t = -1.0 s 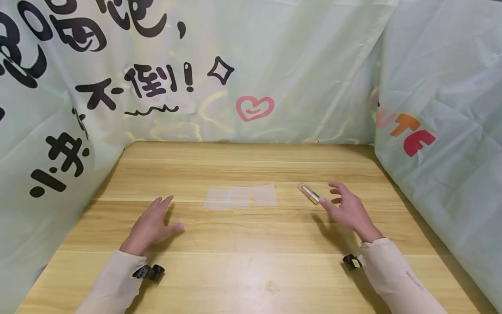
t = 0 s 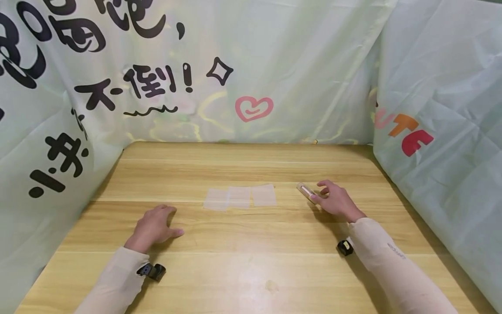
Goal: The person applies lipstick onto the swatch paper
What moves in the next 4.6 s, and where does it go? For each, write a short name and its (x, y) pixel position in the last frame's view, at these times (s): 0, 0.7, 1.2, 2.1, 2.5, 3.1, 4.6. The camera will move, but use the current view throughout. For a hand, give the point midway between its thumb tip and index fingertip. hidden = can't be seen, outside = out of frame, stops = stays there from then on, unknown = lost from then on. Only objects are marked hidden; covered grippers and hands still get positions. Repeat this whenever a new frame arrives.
red lipstick in silver tube: (310, 194) (310, 194) (309, 194) (309, 191) (309, 188) (305, 186) (287, 186)
clear pink lipstick cap: (304, 190) (305, 190) (304, 189) (304, 187) (304, 185) (298, 183) (280, 183)
left hand: (182, 222) (182, 222) (182, 223) (182, 222) (186, 216) (196, 202) (231, 191)
right hand: (319, 190) (315, 197) (315, 198) (316, 193) (315, 192) (312, 189) (294, 188)

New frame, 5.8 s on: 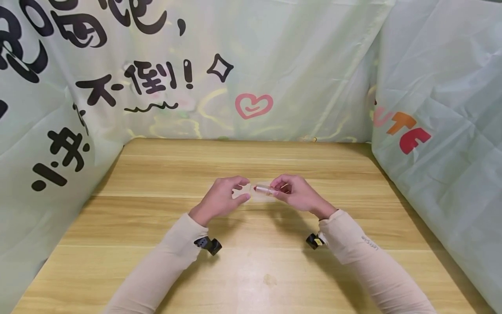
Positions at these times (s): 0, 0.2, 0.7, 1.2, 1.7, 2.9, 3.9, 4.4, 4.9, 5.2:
clear pink lipstick cap: (260, 188) (257, 192) (253, 195) (252, 195) (244, 192) (241, 198) (242, 216) (240, 220) stops
left hand: (254, 190) (255, 192) (259, 196) (258, 199) (249, 194) (246, 199) (247, 217) (244, 221) stops
right hand: (276, 192) (273, 194) (268, 197) (268, 197) (276, 196) (282, 193) stops

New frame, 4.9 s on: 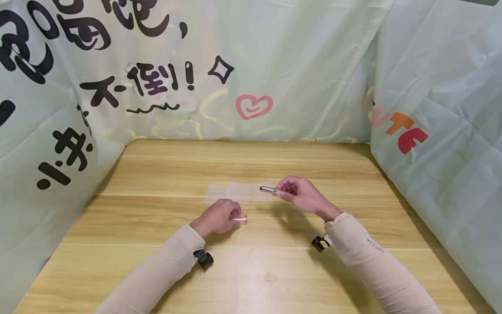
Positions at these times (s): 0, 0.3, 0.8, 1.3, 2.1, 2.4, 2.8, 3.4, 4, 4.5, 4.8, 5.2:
red lipstick in silver tube: (271, 190) (272, 190) (269, 190) (265, 191) (261, 192) (260, 192) (260, 188) (260, 184) stops
left hand: (245, 222) (247, 221) (255, 207) (260, 196) (264, 188) (264, 187) (266, 185) (262, 180) stops
right hand: (282, 193) (282, 193) (280, 194) (275, 194) (270, 194) (270, 193) (271, 192) (271, 188) (271, 187) (273, 187) stops

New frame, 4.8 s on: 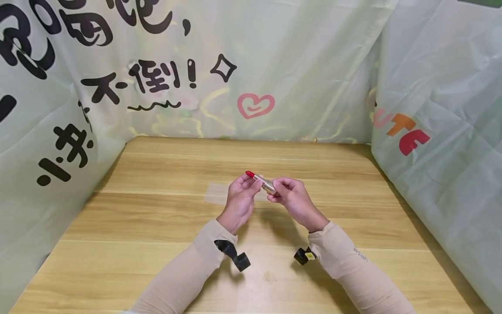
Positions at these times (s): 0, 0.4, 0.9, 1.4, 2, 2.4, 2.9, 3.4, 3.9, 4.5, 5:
red lipstick in silver tube: (261, 181) (261, 181) (261, 180) (258, 181) (260, 180) (259, 180) (258, 177) (258, 177) (256, 174) (255, 170) (252, 172)
left hand: (263, 178) (264, 179) (264, 180) (262, 179) (264, 178) (263, 178) (261, 176) (260, 174) (259, 173) (244, 172) (230, 174)
right hand: (275, 185) (276, 182) (275, 182) (273, 185) (275, 182) (275, 182) (274, 180) (270, 179) (269, 176) (269, 173) (265, 174)

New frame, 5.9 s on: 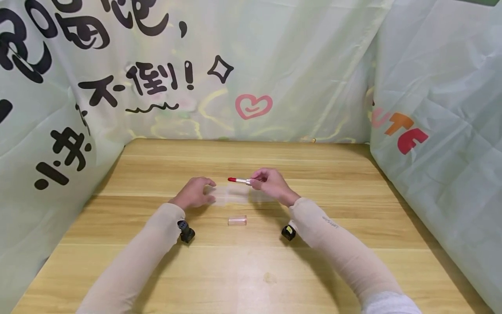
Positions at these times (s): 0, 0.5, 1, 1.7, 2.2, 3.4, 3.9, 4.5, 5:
red lipstick in silver tube: (242, 181) (240, 185) (236, 186) (232, 186) (230, 184) (228, 185) (227, 186) stops
right hand: (254, 182) (251, 185) (247, 186) (242, 186) (239, 185) (236, 186) stops

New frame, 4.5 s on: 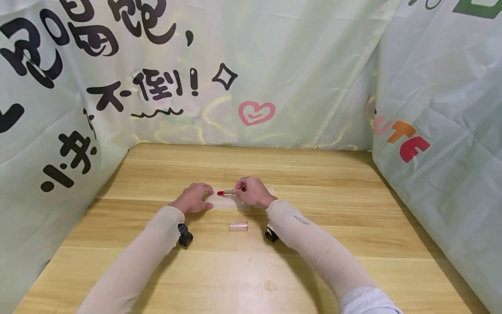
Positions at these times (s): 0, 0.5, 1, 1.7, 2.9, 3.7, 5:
red lipstick in silver tube: (230, 192) (230, 194) (230, 195) (230, 199) (230, 202) (230, 202) (239, 193)
right hand: (238, 192) (238, 194) (239, 196) (239, 199) (240, 202) (240, 202) (250, 194)

